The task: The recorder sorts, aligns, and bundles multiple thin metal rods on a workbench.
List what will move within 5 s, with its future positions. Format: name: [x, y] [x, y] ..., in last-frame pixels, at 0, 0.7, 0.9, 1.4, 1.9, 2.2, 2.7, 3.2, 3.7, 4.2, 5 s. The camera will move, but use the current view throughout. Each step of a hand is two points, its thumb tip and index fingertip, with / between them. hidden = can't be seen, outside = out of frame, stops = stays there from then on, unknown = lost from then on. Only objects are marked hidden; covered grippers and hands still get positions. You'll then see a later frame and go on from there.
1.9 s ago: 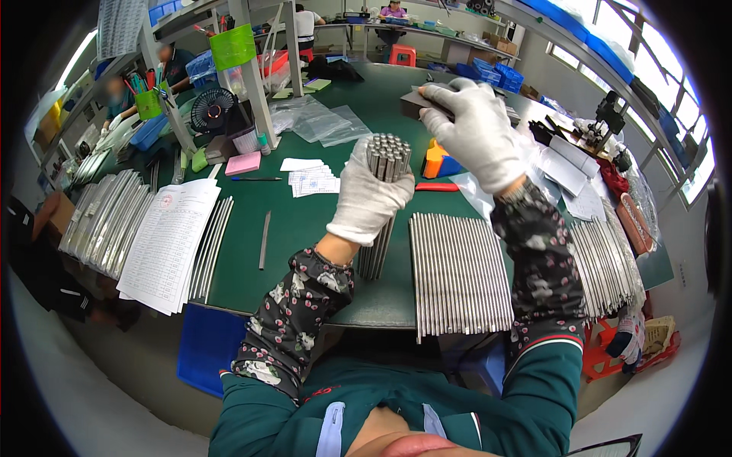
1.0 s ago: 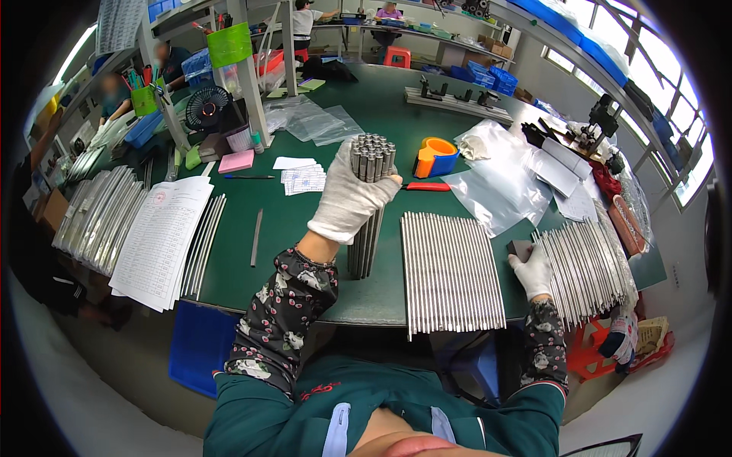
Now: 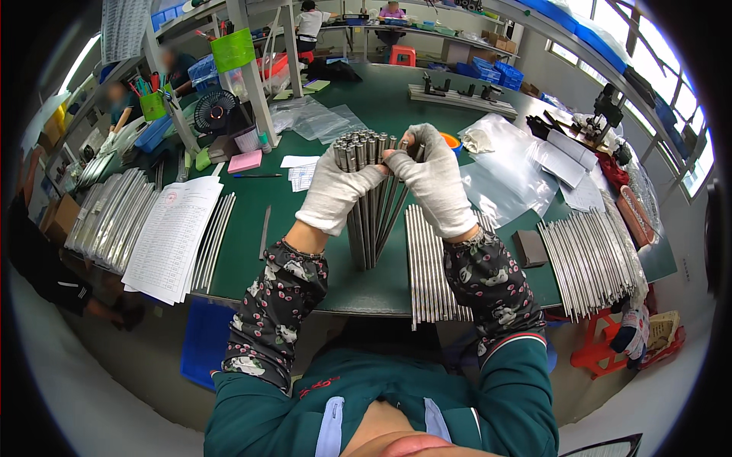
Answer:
left hand: [387, 167]/[381, 143] [386, 167]/[379, 142] [383, 167]/[376, 145] [385, 164]/[381, 146] [382, 166]/[379, 150] [381, 166]/[378, 149] [377, 171]/[374, 158] [373, 168]/[375, 152] [373, 175]/[376, 160] [371, 179]/[374, 169] [401, 216]/[394, 174]
right hand: [384, 151]/[393, 143] [384, 150]/[387, 133] [384, 149]/[386, 128] [378, 148]/[378, 132] [374, 151]/[372, 125] [375, 152]/[377, 125] [371, 151]/[371, 135] [370, 152]/[372, 137] [368, 157]/[364, 137] [367, 155]/[359, 141] [336, 170]/[344, 126]

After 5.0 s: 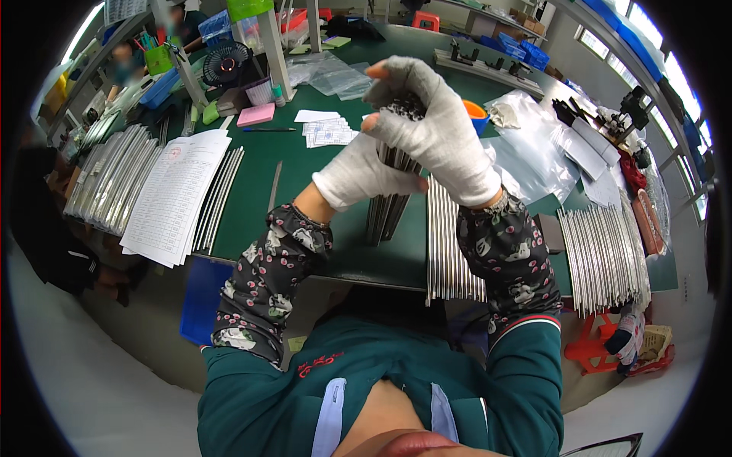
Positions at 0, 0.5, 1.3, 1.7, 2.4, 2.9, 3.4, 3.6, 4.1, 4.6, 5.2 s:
bundle of thin metal rods: [392, 177] [390, 169] [387, 166] [391, 176] [393, 157] stops
left hand: [423, 183]/[418, 137] [424, 162]/[417, 125] [424, 161]/[409, 118] [422, 187]/[421, 133] [412, 186]/[407, 152] [405, 170]/[396, 140] stops
right hand: [358, 126]/[370, 79] [432, 200]/[429, 181] [419, 264]/[409, 259] [411, 161]/[438, 116] [384, 128]/[386, 91] [392, 115]/[382, 92] [401, 107]/[386, 94] [405, 105]/[392, 96] [397, 121]/[395, 98] [401, 121]/[399, 100] [403, 120]/[400, 97]

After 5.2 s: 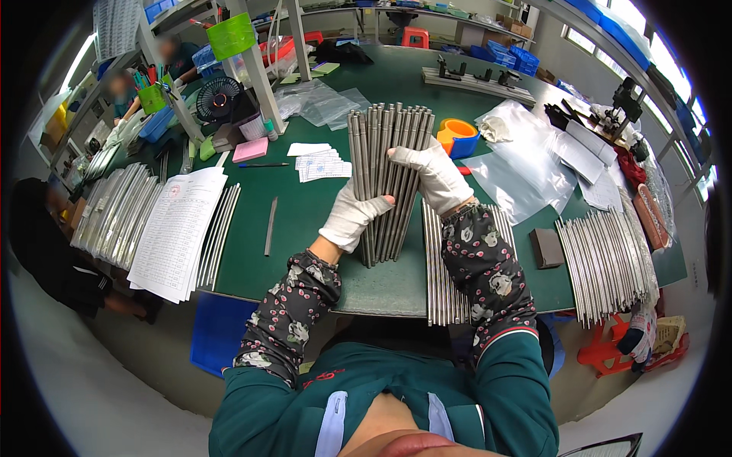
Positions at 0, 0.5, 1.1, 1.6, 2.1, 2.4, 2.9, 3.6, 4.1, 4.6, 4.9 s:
bundle of thin metal rods: [387, 184] [385, 185] [386, 185] [388, 187] [389, 188] [402, 203] [397, 209] [375, 185] [384, 194] [392, 190] [386, 192]
dark gray sanding block: [547, 248] [547, 248] [547, 248] [547, 248] [547, 248] [547, 248] [547, 248] [547, 248] [548, 233] [549, 220] [399, 114]
right hand: [391, 150]/[388, 127] [391, 151]/[388, 128] [395, 155]/[390, 130] [402, 161]/[392, 131] [402, 165]/[393, 135] [372, 215]/[383, 170] [367, 227]/[376, 171] [363, 247]/[356, 244] [505, 208]/[517, 186] [541, 225]/[558, 207] [410, 146]/[402, 95]

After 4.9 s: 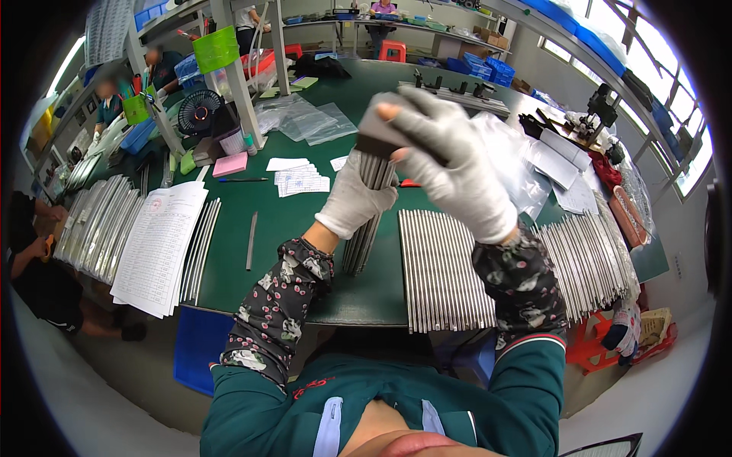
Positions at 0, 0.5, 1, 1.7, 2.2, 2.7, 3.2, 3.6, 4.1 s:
bundle of thin metal rods: [369, 202] [376, 201] [368, 201] [369, 201] [364, 209] [355, 213] [360, 211] [357, 211] [355, 207]
dark gray sanding block: [389, 128] [426, 97] [415, 98] [449, 239] stops
left hand: [395, 188]/[385, 155] [401, 193]/[393, 156] [393, 194]/[386, 157] [392, 201]/[391, 153] [385, 202]/[380, 160] [376, 210]/[371, 170] [389, 208]/[382, 159] [378, 204]/[368, 160] [370, 193]/[364, 153]
right hand: [394, 158]/[388, 109] [430, 103]/[432, 82] [416, 105]/[419, 88] [437, 165]/[448, 135] [348, 130]/[352, 126] [325, 129]/[337, 134] [342, 196]/[338, 151] [346, 178]/[339, 153] [352, 167]/[343, 143]

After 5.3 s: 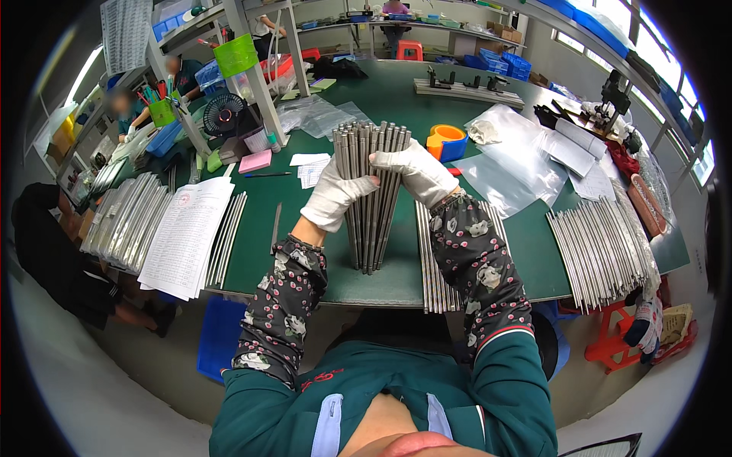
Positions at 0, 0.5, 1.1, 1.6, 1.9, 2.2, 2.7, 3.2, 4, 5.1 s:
bundle of thin metal rods: [371, 197] [371, 197] [370, 196] [370, 195] [368, 200] [360, 226] [374, 208] [429, 246] [457, 296] [472, 303]
clear plastic bag: [511, 174] [511, 174] [511, 174] [511, 174] [511, 174] [511, 174] [511, 174] [511, 174] [511, 174] [432, 120]
right hand: [370, 157]/[359, 139] [375, 158]/[366, 140] [377, 157]/[370, 137] [382, 157]/[373, 136] [379, 165]/[370, 142] [328, 237]/[333, 170] [349, 208]/[348, 161] [449, 233]/[442, 221] [462, 380]/[441, 354] [457, 381]/[444, 360]

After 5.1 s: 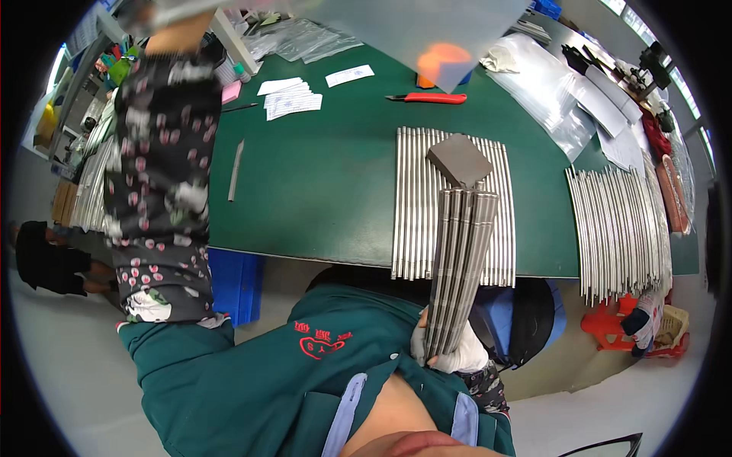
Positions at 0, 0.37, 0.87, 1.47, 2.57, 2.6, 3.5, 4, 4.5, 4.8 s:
bundle of thin metal rods: [459, 268] [435, 270] [385, 283] [370, 291] [371, 299] [373, 297] [390, 230] [327, 197] [311, 175] [277, 190]
clear plastic bag: [400, 25] [313, 189] [312, 201] [296, 205] [314, 198] [316, 202] [341, 222] [299, 225] [292, 201] [268, 206]
right hand: [426, 363]/[417, 333] [410, 373]/[400, 329] [396, 384]/[379, 339] [378, 394]/[369, 347] [397, 384]/[379, 350] [398, 384]/[379, 351] [385, 290]/[374, 281] [326, 219]/[339, 172] [307, 246]/[303, 200] [301, 263]/[284, 221]

